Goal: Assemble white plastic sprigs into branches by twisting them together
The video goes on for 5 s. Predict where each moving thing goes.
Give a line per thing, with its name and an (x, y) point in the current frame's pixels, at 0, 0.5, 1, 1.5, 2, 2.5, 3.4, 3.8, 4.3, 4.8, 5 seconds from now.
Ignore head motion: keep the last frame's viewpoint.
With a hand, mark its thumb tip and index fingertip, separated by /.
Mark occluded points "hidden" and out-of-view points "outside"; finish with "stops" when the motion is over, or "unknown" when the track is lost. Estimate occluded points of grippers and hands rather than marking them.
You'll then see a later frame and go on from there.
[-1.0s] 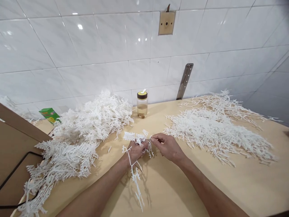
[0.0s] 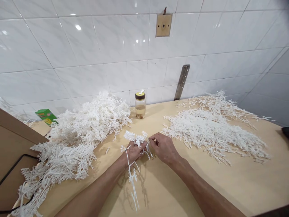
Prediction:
right hand: (152, 139)/(150, 142) (159, 134)/(159, 136) (149, 141)/(148, 143) (158, 135)/(157, 137) (154, 138)/(151, 139) (150, 142)/(148, 145) (168, 133)/(169, 133) (148, 141)/(146, 142) (148, 144)/(148, 147) stops

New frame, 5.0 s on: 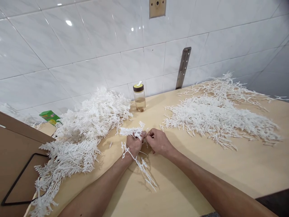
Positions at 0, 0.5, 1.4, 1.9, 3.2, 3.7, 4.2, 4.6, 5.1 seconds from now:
white plastic branch with sprigs: (135, 148) (131, 147) (132, 147) (132, 146) hidden (131, 144) (134, 146) (129, 142) (131, 145)
right hand: (148, 138)/(149, 139) (172, 123)/(171, 122) (155, 126)/(156, 134) (148, 133)/(153, 139) (147, 138)/(147, 142) (149, 133)/(151, 133) (147, 131)/(150, 136) (143, 141)/(145, 144) (151, 129)/(151, 131)

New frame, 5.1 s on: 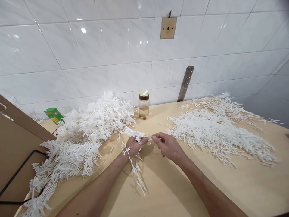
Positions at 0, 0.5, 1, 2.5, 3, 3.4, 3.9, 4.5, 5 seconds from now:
white plastic branch with sprigs: (134, 151) (131, 146) (136, 153) (136, 154) stops
left hand: (150, 138)/(147, 141) (146, 135)/(142, 139) (155, 146)/(152, 147) (157, 147)/(151, 151) (157, 148)/(151, 153) (159, 150)/(152, 153) (155, 146)/(151, 149) (155, 144)/(151, 147) (152, 141)/(148, 147)
right hand: (154, 137)/(154, 139) (148, 147)/(147, 152) (155, 138)/(155, 144) (156, 144)/(156, 149) (155, 143)/(155, 148) (162, 138)/(161, 142) (155, 142)/(155, 144) (154, 145)/(155, 148) (154, 145)/(151, 149)

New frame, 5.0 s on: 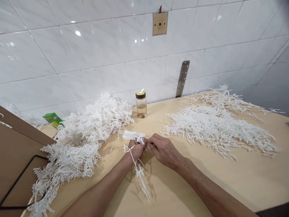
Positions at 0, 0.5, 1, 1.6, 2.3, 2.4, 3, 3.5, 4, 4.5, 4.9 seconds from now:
white plastic branch with sprigs: (136, 154) (132, 151) (137, 154) (137, 155) (136, 155) (136, 154) (135, 157) (130, 153) (130, 153) (130, 153) (134, 156)
left hand: (150, 139)/(147, 145) (147, 135)/(146, 138) (152, 140)/(152, 143) (154, 145)/(153, 148) (154, 142)/(148, 147) (154, 142)/(148, 148) (152, 142)/(150, 146) (150, 141)/(145, 144) (150, 141)/(148, 144) (150, 142)/(148, 145) (156, 150)/(152, 158)
right hand: (152, 143)/(150, 147) (168, 132)/(166, 129) (154, 138)/(155, 143) (157, 141)/(157, 146) (152, 143)/(153, 147) (153, 143)/(154, 146) (167, 133)/(164, 134) (151, 143)/(147, 139) (174, 120)/(177, 112) (152, 124)/(153, 120) (154, 118)/(151, 119)

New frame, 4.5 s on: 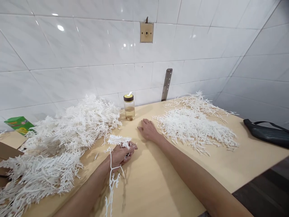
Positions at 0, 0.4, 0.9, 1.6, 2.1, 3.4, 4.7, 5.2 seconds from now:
white plastic branch with sprigs: (116, 159) (120, 163) (125, 159) (130, 156) (127, 157) (130, 155) stops
left hand: (137, 146)/(135, 150) (142, 154)/(139, 163) (143, 158)/(139, 161) (137, 142)/(131, 145) (134, 139)/(131, 144) (132, 139)/(132, 145) (130, 139)/(128, 143) (129, 135)/(131, 144)
right hand: (139, 127)/(140, 124) (141, 122)/(138, 122) (132, 137)/(135, 139) (135, 135)/(136, 136) (137, 139)/(139, 140) (135, 131)/(138, 134) (137, 136)/(138, 138) (136, 139)/(135, 141)

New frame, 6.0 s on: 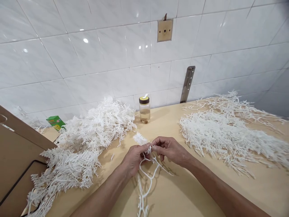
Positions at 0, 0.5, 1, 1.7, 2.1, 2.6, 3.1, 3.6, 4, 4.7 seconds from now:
white plastic branch with sprigs: (145, 163) (146, 164) (146, 165) (145, 167) (140, 164) (140, 163) (141, 163) stops
left hand: (151, 144)/(151, 151) (150, 145)/(150, 149) (153, 144)/(151, 153) (154, 149)/(150, 157) (146, 143)/(146, 148) (148, 143)/(145, 153) (148, 142)/(147, 151) (148, 144)/(147, 151) (148, 145)/(146, 152) (150, 146)/(146, 153)
right hand: (153, 148)/(152, 149) (155, 147)/(155, 151) (157, 146)/(157, 150) (160, 145)/(160, 147) (170, 138)/(168, 137) (152, 147)/(151, 146) (152, 145)/(151, 146) (151, 146)/(151, 148) (152, 147)/(151, 148) (155, 145)/(156, 149)

